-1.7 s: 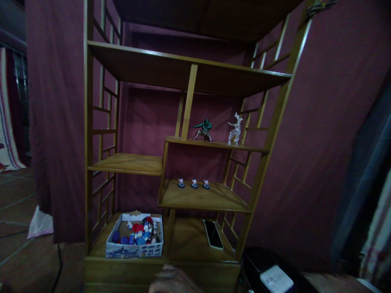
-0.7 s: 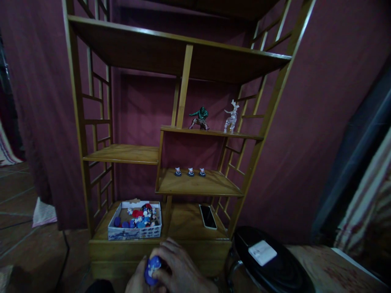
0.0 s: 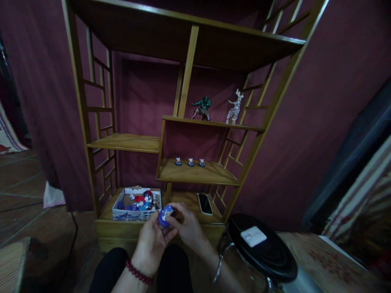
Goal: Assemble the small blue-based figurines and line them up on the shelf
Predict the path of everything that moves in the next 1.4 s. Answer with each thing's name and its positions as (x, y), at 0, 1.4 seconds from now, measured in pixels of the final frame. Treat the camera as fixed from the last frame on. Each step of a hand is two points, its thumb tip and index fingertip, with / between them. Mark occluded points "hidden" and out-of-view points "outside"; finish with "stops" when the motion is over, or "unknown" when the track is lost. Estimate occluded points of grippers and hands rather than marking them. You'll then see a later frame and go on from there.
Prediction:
blue-haired figurine on a blue base: (165, 216) (178, 174)
left hand: (161, 212)/(165, 211) (172, 179)/(173, 176)
right hand: (167, 217)/(166, 209) (178, 175)/(177, 170)

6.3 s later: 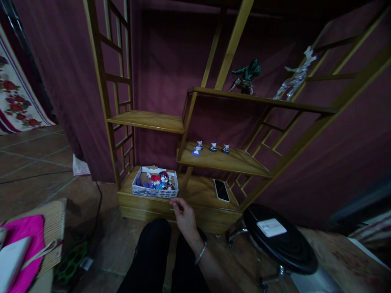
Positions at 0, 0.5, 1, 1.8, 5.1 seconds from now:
right hand: (175, 203)/(171, 202) (173, 202)/(169, 201) (173, 190)/(167, 191) (164, 183)/(161, 182) unknown

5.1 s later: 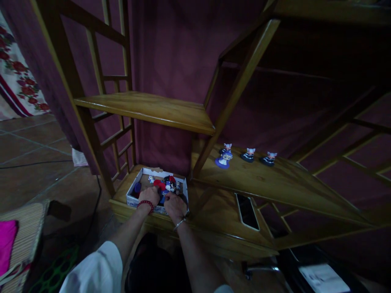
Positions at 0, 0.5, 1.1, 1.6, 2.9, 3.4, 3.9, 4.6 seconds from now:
round blue figurine base: hidden hidden hidden hidden (152, 192) (151, 186) (152, 182) (152, 182)
left hand: (157, 193)/(158, 191) (154, 194)/(158, 190) (154, 191)/(156, 188) (158, 188)/(159, 188) (146, 195)/(150, 191) (144, 189)/(148, 185) (145, 184)/(149, 182) (157, 188)/(160, 185)

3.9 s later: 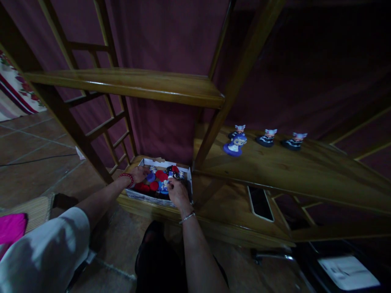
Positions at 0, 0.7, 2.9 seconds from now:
left hand: (146, 176)/(151, 174) (160, 180)/(163, 176) (170, 180)/(174, 178)
right hand: (169, 185)/(167, 180) (171, 187)/(167, 184) (175, 181)/(177, 174)

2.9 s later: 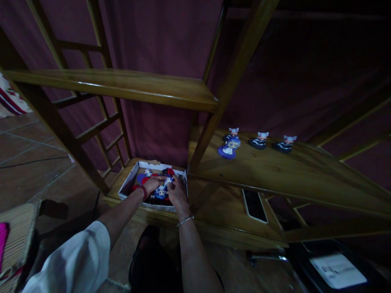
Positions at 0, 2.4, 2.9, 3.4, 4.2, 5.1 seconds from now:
small figurine in a white dress: (169, 182) (170, 183) (169, 188) (175, 198) (191, 235) hidden
round blue figurine base: (141, 177) hidden hidden hidden (158, 263) hidden
left hand: (165, 183)/(169, 180) (143, 181)/(143, 176) (148, 185)/(147, 182) unknown
right hand: (170, 184)/(172, 177) (172, 184)/(171, 177) (173, 189)/(171, 181) (177, 199)/(174, 189) (197, 238)/(193, 215) unknown

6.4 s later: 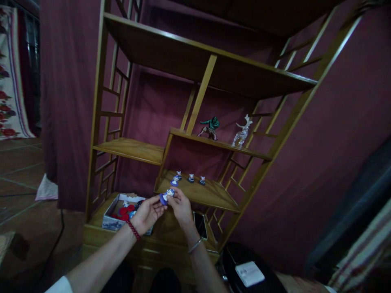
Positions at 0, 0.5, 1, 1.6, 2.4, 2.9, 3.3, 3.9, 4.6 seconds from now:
small figurine in a white dress: (170, 193) (189, 188) (193, 184) (191, 184) (184, 195) (160, 239) (153, 264) (146, 269) (140, 268)
round blue figurine base: (164, 199) (186, 191) (190, 188) (187, 188) (180, 199) (155, 250) (145, 276) (139, 281) (133, 278)
left hand: (160, 197)/(163, 197) (187, 192)/(187, 188) (190, 191)/(190, 184) (188, 189)/(186, 183) (181, 201)/(180, 193) (154, 251)/(155, 245) (144, 275)/(146, 271) (135, 278)/(140, 276) (130, 279)/(133, 274)
right hand: (168, 196)/(170, 188) (189, 189)/(189, 183) (192, 187)/(191, 180) (191, 185)/(191, 179) (184, 197)/(184, 190) (160, 243)/(162, 231) (152, 269)/(154, 253) (145, 273)/(146, 258) (139, 274)/(142, 258)

